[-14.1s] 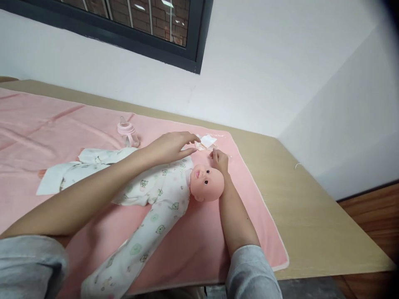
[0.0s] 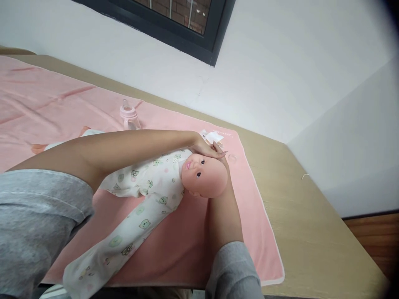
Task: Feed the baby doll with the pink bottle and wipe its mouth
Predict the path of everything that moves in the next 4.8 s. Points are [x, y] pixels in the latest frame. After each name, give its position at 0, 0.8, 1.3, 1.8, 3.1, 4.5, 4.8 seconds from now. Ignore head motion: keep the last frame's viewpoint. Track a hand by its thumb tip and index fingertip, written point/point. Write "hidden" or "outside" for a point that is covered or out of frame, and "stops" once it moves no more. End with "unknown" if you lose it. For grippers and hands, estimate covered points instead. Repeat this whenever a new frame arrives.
baby doll in white printed pajamas: hidden [153, 176] [139, 171] stops
white wipe: [214, 137] [214, 137] [214, 137] [217, 139] [183, 144] [190, 169] [191, 171]

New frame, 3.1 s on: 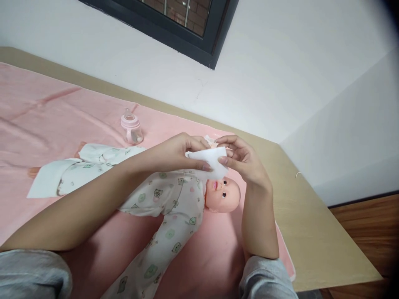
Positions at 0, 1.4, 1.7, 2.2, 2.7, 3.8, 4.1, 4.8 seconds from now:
white wipe: [211, 162] [211, 184] [212, 186] [211, 182] [211, 178] [217, 180] [217, 180] [214, 178]
left hand: [213, 171]/[211, 169] [207, 182]/[203, 188] [208, 185]/[203, 191] [204, 182]/[203, 187] [206, 176]/[208, 181] [205, 177]/[218, 186] [206, 178]/[219, 186] [197, 174]/[215, 184]
right hand: [220, 160]/[218, 143] [225, 155]/[224, 154] stops

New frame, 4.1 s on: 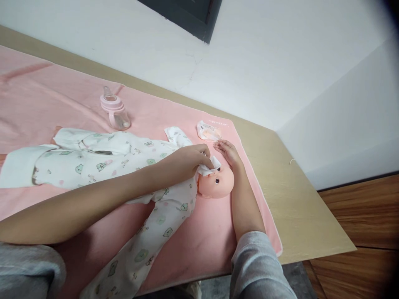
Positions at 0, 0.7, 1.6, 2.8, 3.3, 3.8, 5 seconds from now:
white wipe: [209, 167] [205, 164] [202, 170] [203, 160] [204, 160] [209, 166] [193, 136]
left hand: [197, 164]/[211, 173] [188, 160]/[207, 171] [186, 167]/[200, 176] [189, 159]/[200, 169] [189, 158]/[204, 168] [191, 165]/[212, 173] [173, 129]/[183, 138]
right hand: [219, 143]/[219, 142] [219, 143]/[219, 142] [219, 143]/[219, 142] [220, 143]/[220, 142] [219, 143]/[219, 142] [219, 143]/[219, 141] [196, 145]/[186, 145]

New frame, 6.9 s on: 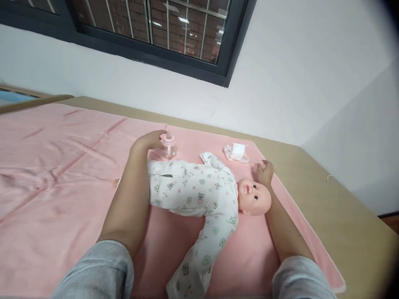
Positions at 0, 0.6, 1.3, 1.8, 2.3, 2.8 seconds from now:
pink baby bottle: [168, 145] [171, 145] [171, 138] [206, 129] [235, 154] [236, 155]
clear bottle cap: [258, 168] [258, 168] [260, 168] [267, 150] [267, 149] [257, 151]
left hand: [164, 148]/[169, 137] [171, 148]/[173, 138] [172, 144]/[173, 129] [205, 140]/[208, 119] [231, 162]/[238, 145] [238, 164]/[240, 145]
right hand: [259, 166]/[260, 161] [256, 170]/[265, 163] [255, 170]/[268, 163] [260, 154]/[268, 146] [258, 161]/[272, 137] [245, 166]/[259, 137]

